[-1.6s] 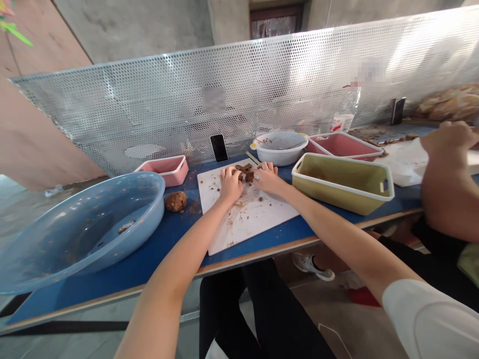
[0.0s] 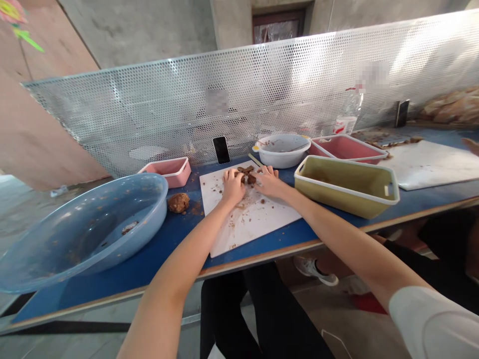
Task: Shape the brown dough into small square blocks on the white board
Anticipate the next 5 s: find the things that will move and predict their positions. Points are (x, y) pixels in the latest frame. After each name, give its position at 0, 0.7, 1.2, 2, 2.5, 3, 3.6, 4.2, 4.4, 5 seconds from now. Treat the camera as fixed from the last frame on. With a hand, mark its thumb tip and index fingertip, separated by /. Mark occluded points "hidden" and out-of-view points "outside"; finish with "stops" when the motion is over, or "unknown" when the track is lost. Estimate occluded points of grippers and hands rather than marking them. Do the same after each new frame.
left hand: (238, 185)/(246, 178) (238, 184)/(246, 177) (227, 181)/(231, 169) (217, 180)/(216, 173) (216, 180)/(215, 173) (217, 180)/(217, 174) stops
right hand: (254, 184)/(249, 174) (255, 184)/(251, 174) (254, 185)/(249, 172) (257, 182)/(251, 173) (257, 178)/(253, 172) (248, 172)/(252, 174) (251, 175)/(252, 175) (250, 173)/(252, 173) (251, 174)/(253, 174) (252, 177)/(254, 176)

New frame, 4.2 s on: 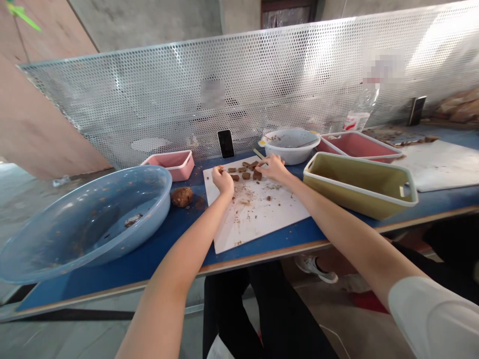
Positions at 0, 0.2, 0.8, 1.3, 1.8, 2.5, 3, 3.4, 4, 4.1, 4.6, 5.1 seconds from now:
left hand: (223, 174)/(223, 169) (223, 174)/(223, 169) (223, 175)/(223, 169) (223, 174)/(223, 169) (223, 174)/(224, 169) (224, 174)/(225, 168) (226, 174)/(227, 168) (226, 174)/(228, 168) (247, 176)/(257, 169) (248, 176)/(257, 170) (249, 177)/(257, 171) (246, 177)/(254, 167)

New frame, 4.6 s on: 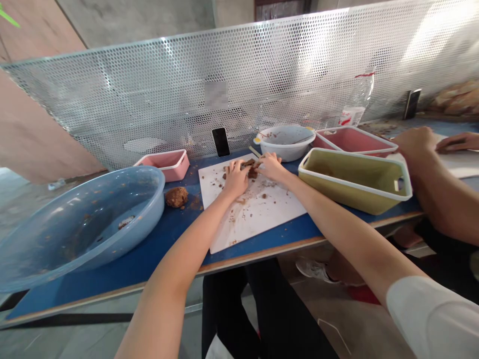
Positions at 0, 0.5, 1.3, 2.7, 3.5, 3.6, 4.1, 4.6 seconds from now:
large brown dough lump: (177, 196) (177, 196) (177, 196) (177, 196) (190, 194) (193, 192) (195, 193) (204, 190)
left hand: (245, 176)/(253, 169) (242, 176)/(250, 165) (235, 175)/(243, 167) (204, 189)/(211, 183) (197, 200)/(199, 190) (196, 202)/(192, 188) (204, 200)/(190, 188) (210, 199)/(196, 177)
right hand: (254, 169)/(255, 169) (254, 171)/(255, 169) (248, 169)/(251, 168) (258, 160)/(256, 161) (257, 162)/(255, 161) (257, 162)/(255, 162) (256, 161)/(255, 162) (231, 179)/(228, 173)

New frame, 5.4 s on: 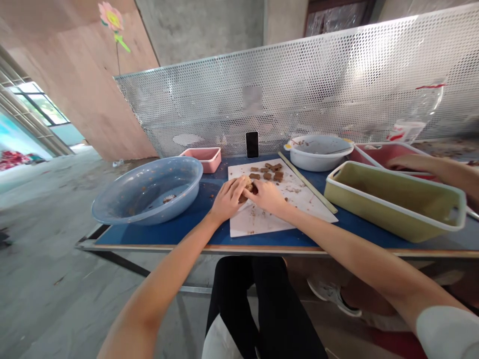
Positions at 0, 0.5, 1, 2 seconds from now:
left hand: (247, 197)/(248, 180) (247, 196)/(246, 179) (248, 197)/(245, 178) (247, 196)/(235, 174)

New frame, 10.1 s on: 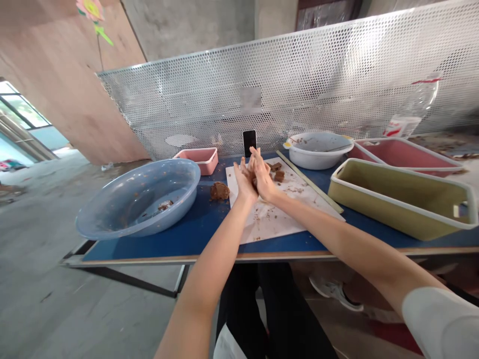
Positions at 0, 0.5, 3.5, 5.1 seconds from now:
small rolled brown dough piece: (254, 179) (265, 171) (264, 176) hidden
left hand: (236, 162)/(246, 153) (251, 161)/(259, 151) (255, 161)/(272, 156) (244, 165)/(259, 161)
right hand: (257, 166)/(247, 145) (276, 150)/(264, 136) unknown

